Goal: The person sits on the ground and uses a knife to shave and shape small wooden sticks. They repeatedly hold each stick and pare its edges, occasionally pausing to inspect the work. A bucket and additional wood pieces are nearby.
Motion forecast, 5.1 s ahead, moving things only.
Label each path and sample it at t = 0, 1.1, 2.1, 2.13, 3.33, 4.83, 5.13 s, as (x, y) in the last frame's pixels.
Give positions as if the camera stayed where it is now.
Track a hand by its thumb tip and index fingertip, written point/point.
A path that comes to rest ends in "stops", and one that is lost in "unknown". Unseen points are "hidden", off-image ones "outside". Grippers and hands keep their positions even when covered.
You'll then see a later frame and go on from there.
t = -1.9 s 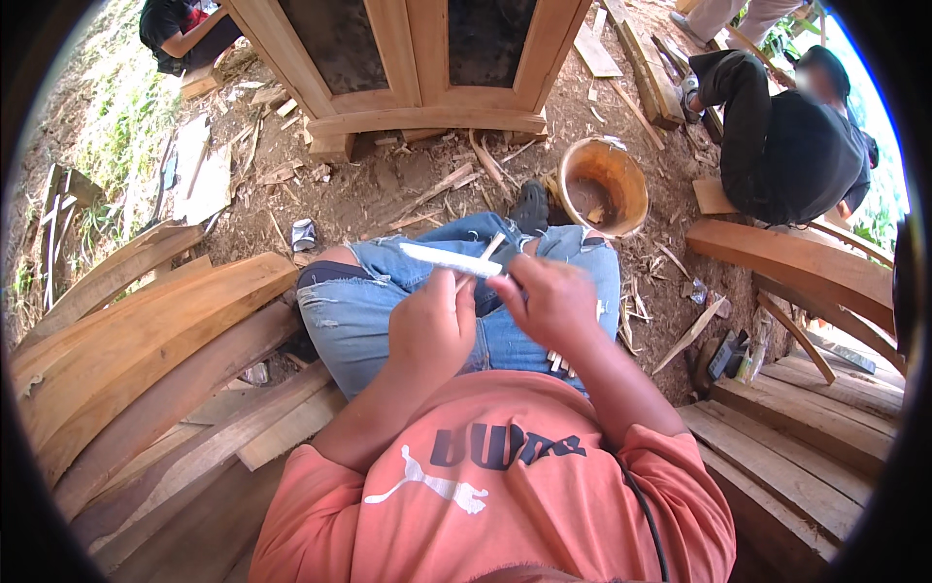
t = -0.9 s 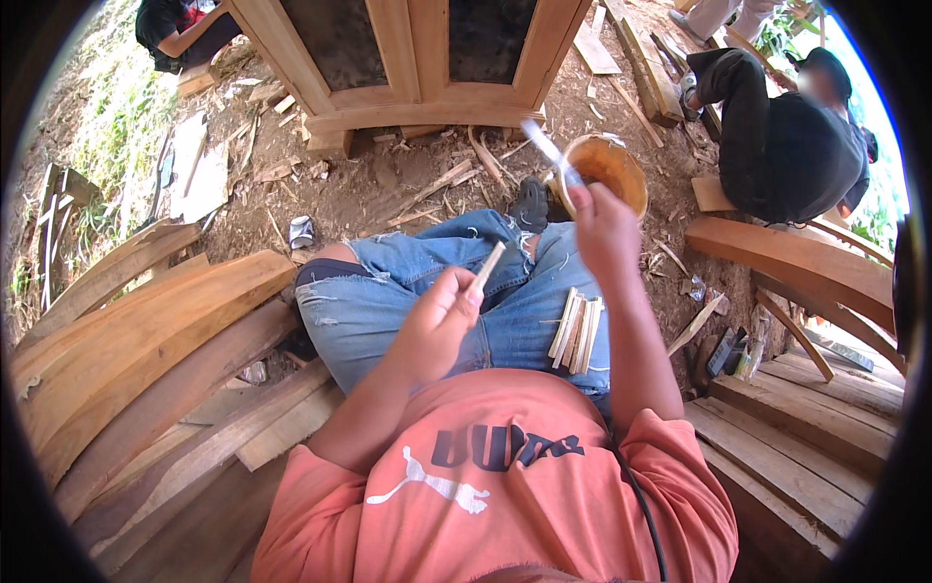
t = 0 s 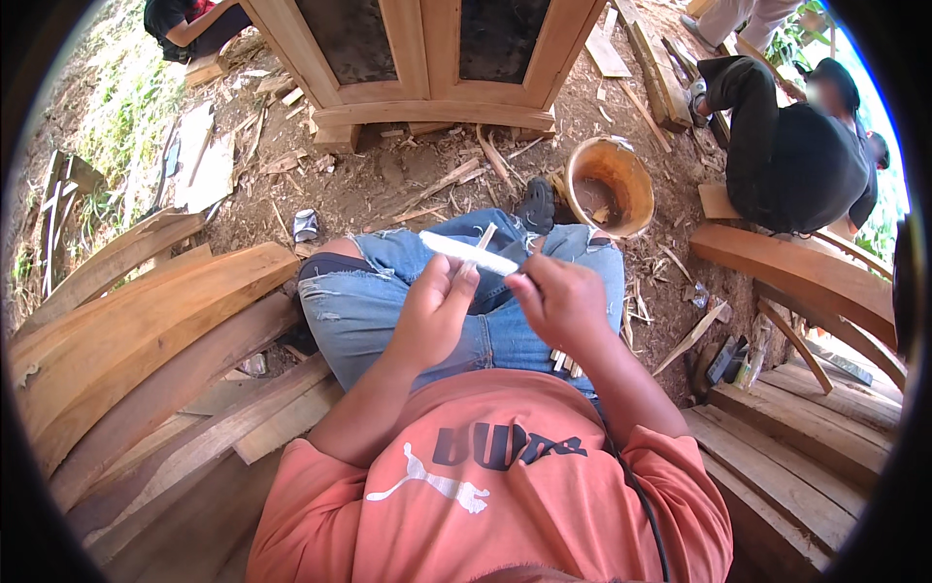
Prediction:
steel knife with dark handle: (494, 262) (580, 172) (535, 194) (533, 192) (479, 263) (450, 310) (444, 322)
small pale wooden stick: (476, 254) (477, 263) (491, 272) (491, 272) (483, 256) (460, 258) (443, 246)
left hand: (473, 271)/(473, 279) (472, 279)/(467, 276) (477, 286)/(488, 302) (478, 286)/(489, 302) (476, 265)/(486, 271) (447, 234)/(462, 239) (426, 209)/(441, 212)
right hand: (506, 279)/(531, 282) (587, 186)/(596, 209) (526, 233)/(527, 234) (523, 237)/(525, 235) (495, 291)/(496, 275) (481, 303)/(476, 295) (480, 311)/(471, 301)

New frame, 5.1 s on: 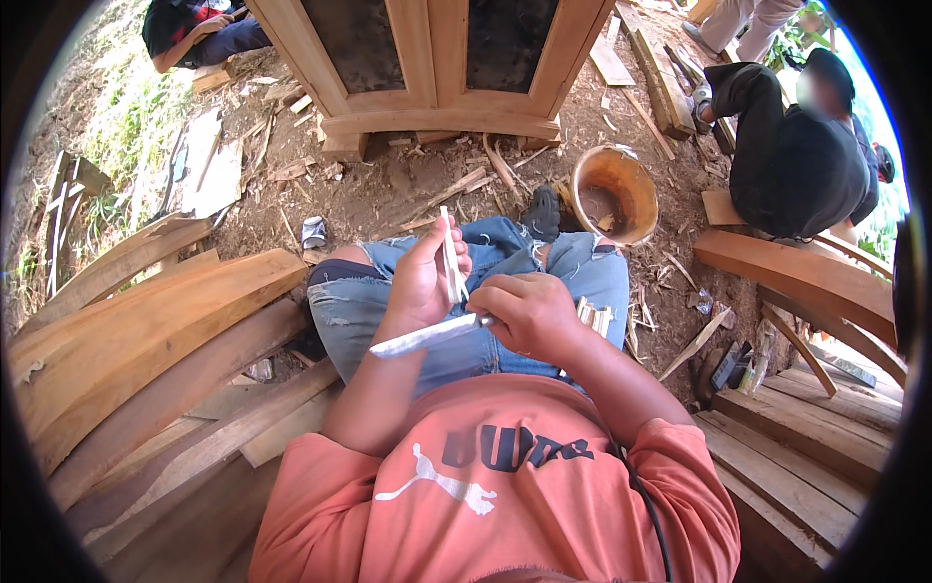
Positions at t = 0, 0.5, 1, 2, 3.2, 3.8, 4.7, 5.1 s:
steel knife with dark handle: (453, 328) (512, 256) (452, 298) (620, 171) (495, 266) (496, 276) (499, 265) (605, 177)
small pale wooden stick: (451, 254) (451, 246) (462, 248) (382, 246) (489, 249) (501, 262) (499, 256) (468, 269)
left hand: (435, 217)/(449, 220) (442, 209)/(457, 213) (451, 211)/(464, 218) (372, 215)/(386, 216) (480, 263)/(498, 273) (492, 277)/(499, 288) (490, 278)/(494, 282) (463, 284)/(470, 302)
right hand: (488, 318)/(479, 307) (476, 283)/(486, 256) (480, 285)/(473, 276) (602, 195)/(614, 177) (509, 282)/(528, 281) (511, 278)/(537, 279) (508, 274)/(539, 278) (613, 195)/(631, 217)

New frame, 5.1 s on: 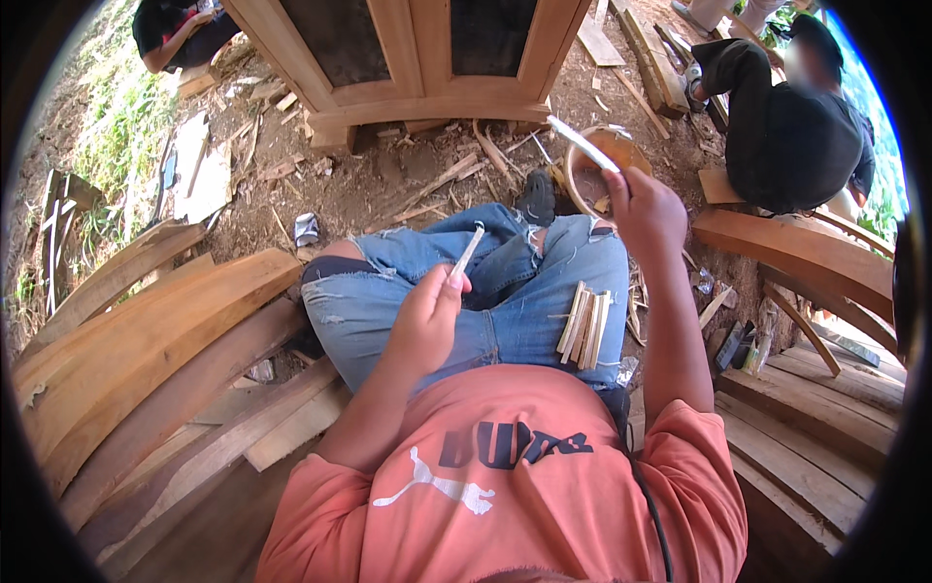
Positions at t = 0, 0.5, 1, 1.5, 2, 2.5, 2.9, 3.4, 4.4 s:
steel knife with dark handle: (599, 159) (470, 261) (536, 202) (500, 246) (489, 279) (547, 209) (480, 284) (495, 267) (493, 268)
small pale wooden stick: (462, 259) (472, 246) (483, 264) (486, 264) (491, 261) (482, 265) (494, 266) (496, 268) (482, 256)
left hand: (457, 275)/(465, 293) (462, 266)/(477, 283) (476, 281)/(487, 296) (478, 283)/(491, 301) (478, 279)/(498, 289) (473, 285)/(486, 299) (479, 283)/(496, 293) (473, 284)/(489, 303) (465, 274)/(484, 287)
right hand: (607, 178)/(626, 199) (485, 277)/(514, 277) (547, 222)/(572, 232) (526, 244)/(548, 253) (504, 292)/(532, 293) (557, 226)/(579, 238) (496, 298)/(527, 290) (521, 274)/(528, 291) (511, 277)/(529, 272)

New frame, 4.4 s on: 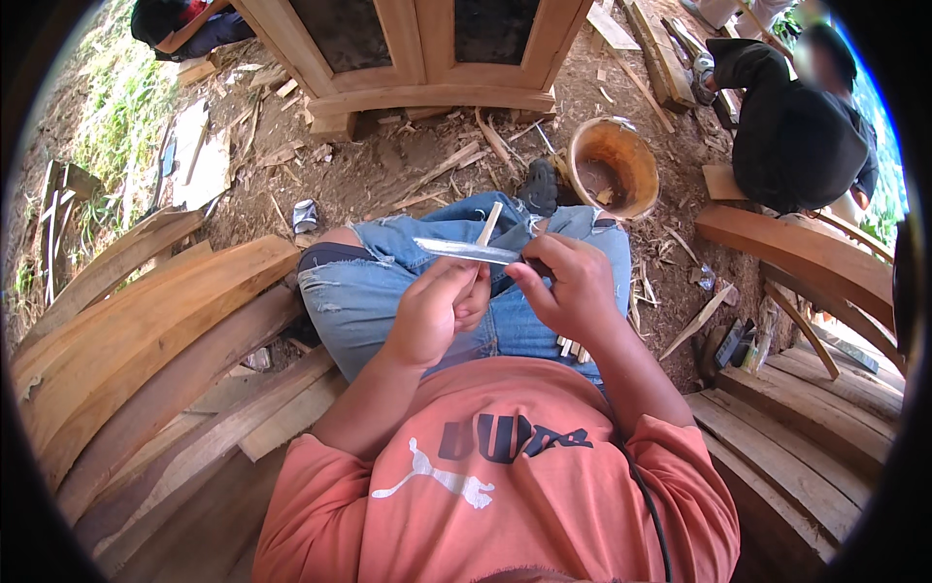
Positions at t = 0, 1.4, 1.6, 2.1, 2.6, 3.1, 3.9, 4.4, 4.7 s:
steel knife with dark handle: (494, 255) (483, 279) (485, 282) (492, 288) (523, 264) (518, 272) (522, 259) (557, 226) (528, 254)
small pale wooden stick: (482, 242) (501, 259) (501, 262) (497, 265) (487, 255) (481, 252) (479, 237) (477, 250) (479, 233)
left hand: (464, 261)/(484, 274) (482, 279)/(500, 286) (482, 284)/(499, 292) (479, 285)/(496, 291) (468, 282)/(483, 296) (466, 274)/(484, 287) (471, 258)/(483, 266) (466, 258)/(495, 270) (469, 252)/(493, 263)
right hand: (512, 265)/(531, 260) (495, 291)/(526, 281) (496, 295)/(528, 280) (502, 302)/(538, 283) (535, 257)/(574, 252) (520, 283)/(558, 274) (521, 275)/(559, 279) (561, 239)/(592, 249) (530, 271)/(567, 273)

